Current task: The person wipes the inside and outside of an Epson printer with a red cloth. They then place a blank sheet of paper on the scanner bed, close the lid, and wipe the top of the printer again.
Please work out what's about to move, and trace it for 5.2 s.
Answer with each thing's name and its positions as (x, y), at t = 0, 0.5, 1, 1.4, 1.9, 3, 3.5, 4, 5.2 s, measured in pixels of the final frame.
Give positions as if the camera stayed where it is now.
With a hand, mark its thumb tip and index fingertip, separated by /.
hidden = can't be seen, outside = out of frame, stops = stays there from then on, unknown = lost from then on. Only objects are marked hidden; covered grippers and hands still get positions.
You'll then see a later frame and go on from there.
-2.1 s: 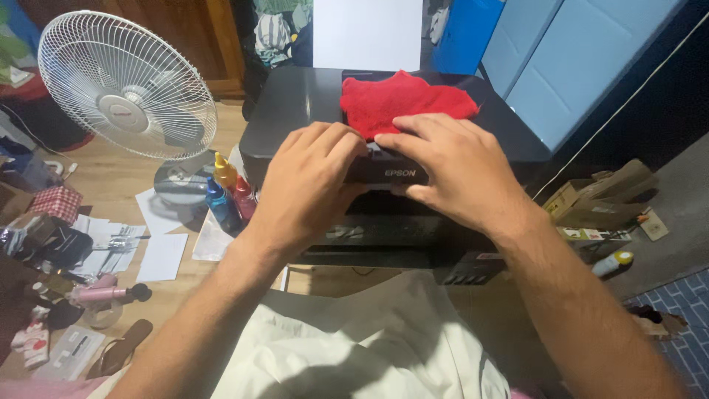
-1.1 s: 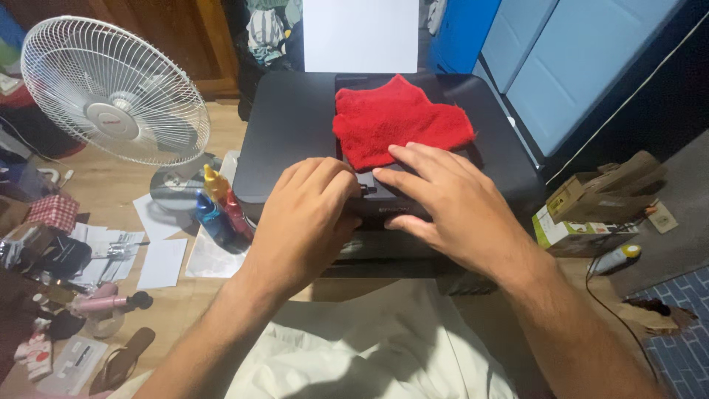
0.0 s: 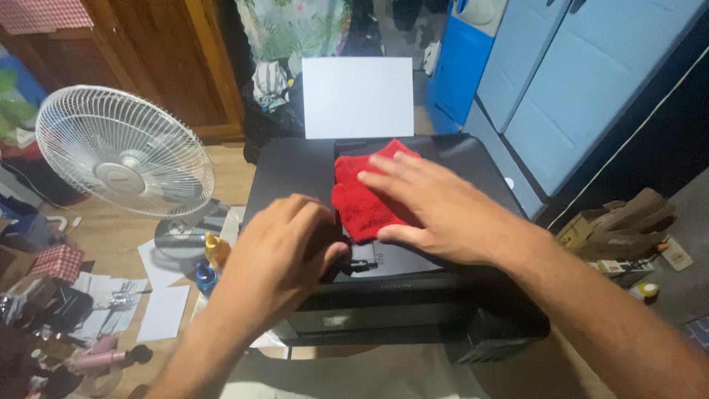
red cloth: (374, 191) (373, 203) (402, 161) (435, 175) (471, 198) (486, 200) stops
stack of white paper: (358, 98) (358, 98) (358, 98) (358, 98) (358, 98) (362, 113) (364, 41) outside (303, 73)
left hand: (342, 251)/(328, 223) (340, 247)/(331, 225) (338, 250)/(328, 231) (337, 212)/(323, 198) (339, 213)/(320, 200) (313, 138)/(307, 138) (300, 41)/(295, 41) outside (248, 123)/(257, 115)
right hand: (377, 239)/(363, 174) (396, 256)/(368, 229) (399, 200)/(397, 170) (438, 200)/(449, 181) (460, 193)/(481, 210) (415, 136)/(428, 100) (425, 39)/(433, 6) (389, 51)/(378, 36) (346, 119)/(336, 116)

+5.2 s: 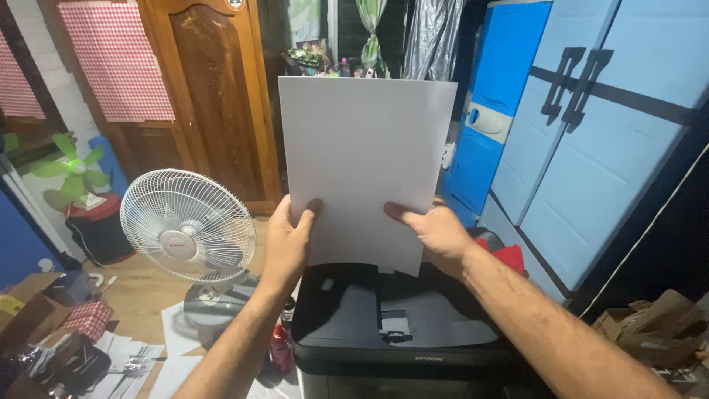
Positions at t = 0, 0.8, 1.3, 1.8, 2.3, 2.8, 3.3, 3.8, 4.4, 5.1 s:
stack of white paper: (363, 172) (372, 169) (378, 145) (341, 165) (364, 208) (369, 210) (372, 213) (354, 219) (404, 219) (363, 193)
left hand: (315, 203)/(320, 197) (318, 217)/(317, 213) (311, 208)/(316, 206) (261, 176)/(269, 172) (296, 198)/(297, 193) (297, 206)/(293, 193) (298, 217)/(295, 205) (299, 197)/(302, 197) (313, 255)/(330, 221) (287, 199)/(296, 200)
right hand: (390, 204)/(381, 201) (394, 206)/(384, 204) (395, 196)/(378, 183) (462, 183)/(449, 163) (427, 231)/(418, 224) (428, 241)/(418, 229) (431, 243)/(420, 236) (418, 271)/(410, 271) (428, 228)/(412, 224) (463, 250)/(427, 212)

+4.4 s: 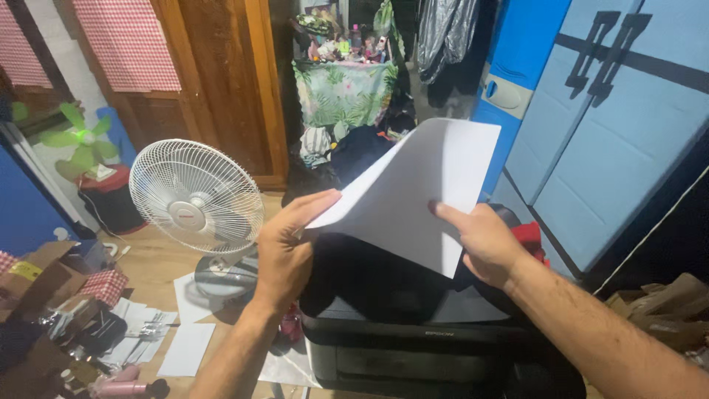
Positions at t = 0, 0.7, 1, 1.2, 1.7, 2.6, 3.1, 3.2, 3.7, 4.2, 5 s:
stack of white paper: (412, 194) (368, 168) (371, 155) (380, 159) (388, 174) (403, 165) (401, 167) (400, 175) (412, 183) (422, 167) (411, 128)
left hand: (317, 231)/(334, 196) (289, 173)/(299, 174) (307, 165)/(317, 162) (311, 166)/(322, 160) (316, 176)/(328, 173) (326, 180)/(341, 164) (329, 175)/(334, 167) (331, 180)/(334, 171) (331, 185)/(329, 175) (333, 170)/(319, 151) (371, 120)/(379, 124)
right hand: (436, 204)/(420, 201) (473, 228)/(435, 188) (457, 171)/(446, 151) (438, 176)/(428, 162) (433, 172)/(428, 168) (488, 183)/(488, 156) (476, 199)/(473, 183) (474, 203)/(471, 186) (474, 213)/(464, 204) (497, 187)/(489, 182) (505, 82)/(497, 39)

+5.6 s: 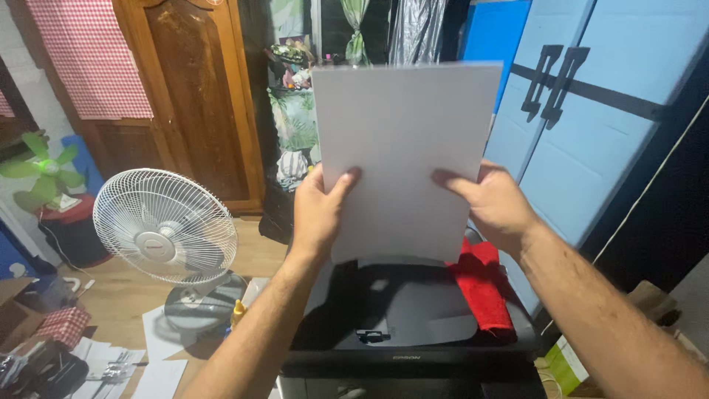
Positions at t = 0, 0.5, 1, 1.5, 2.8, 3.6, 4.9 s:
stack of white paper: (403, 164) (352, 172) (354, 183) (356, 173) (369, 170) (387, 170) (432, 120)
left hand: (355, 170)/(355, 160) (301, 184)/(303, 179) (304, 216)/(309, 207) (307, 221)/(310, 211) (317, 222)/(320, 209) (329, 224)/(334, 210) (319, 173)/(336, 188)
right hand: (439, 173)/(427, 168) (383, 197)/(373, 189) (396, 218)/(389, 204) (396, 218)/(388, 214) (390, 234)/(384, 223) (451, 239)/(441, 231) (455, 159)/(452, 152)

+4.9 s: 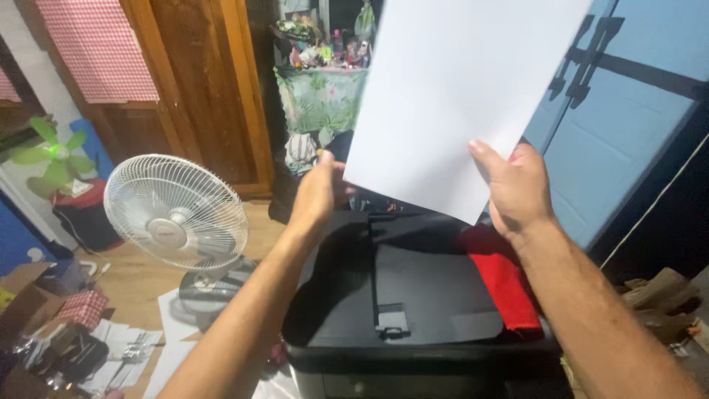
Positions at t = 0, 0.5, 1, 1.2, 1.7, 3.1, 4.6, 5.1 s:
stack of white paper: (449, 100) (462, 103) (461, 108) (473, 115) (473, 118) (472, 109) (390, 101) (396, 121)
left hand: (327, 158)/(345, 173) (390, 208)/(392, 206) (407, 208)/(407, 206) (393, 220)/(389, 220) (382, 213)/(377, 216) (376, 170)/(378, 163) (346, 123)/(348, 120) (352, 134)/(352, 131)
right hand: (473, 142)/(470, 134) (484, 152)/(479, 151) (487, 159)/(481, 158) (496, 159)/(492, 154) (496, 163)/(490, 155) (495, 161)/(489, 154) (430, 131)/(432, 121) (428, 146)/(430, 138)

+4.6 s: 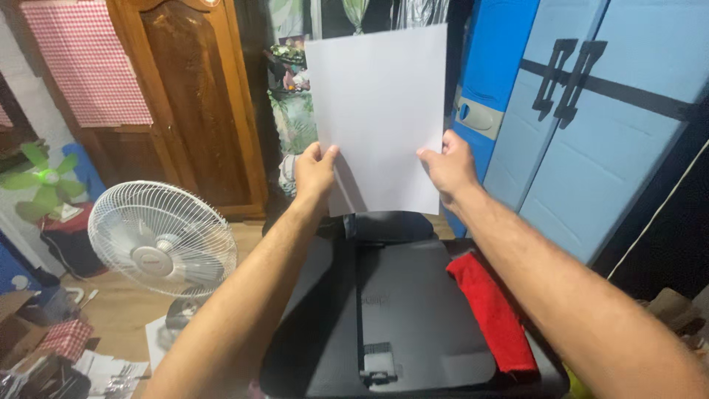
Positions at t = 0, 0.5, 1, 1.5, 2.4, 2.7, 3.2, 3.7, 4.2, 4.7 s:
stack of white paper: (379, 124) (386, 143) (377, 175) (382, 179) (381, 168) (378, 177) (384, 173) (377, 182) stops
left hand: (336, 146)/(337, 143) (342, 156)/(343, 153) (338, 191)/(340, 179) (342, 200)/(345, 191) (342, 181)/(342, 176) (342, 195)/(341, 192) (345, 191)/(347, 184) (336, 206)/(345, 196) (331, 200)/(335, 188) (332, 204)/(338, 192)
right hand: (419, 154)/(421, 144) (419, 167)/(421, 159) (412, 194)/(413, 187) (417, 204)/(419, 195) (416, 192)/(418, 181) (415, 201)/(416, 191) (419, 199)/(420, 186) (418, 210)/(420, 199) stops

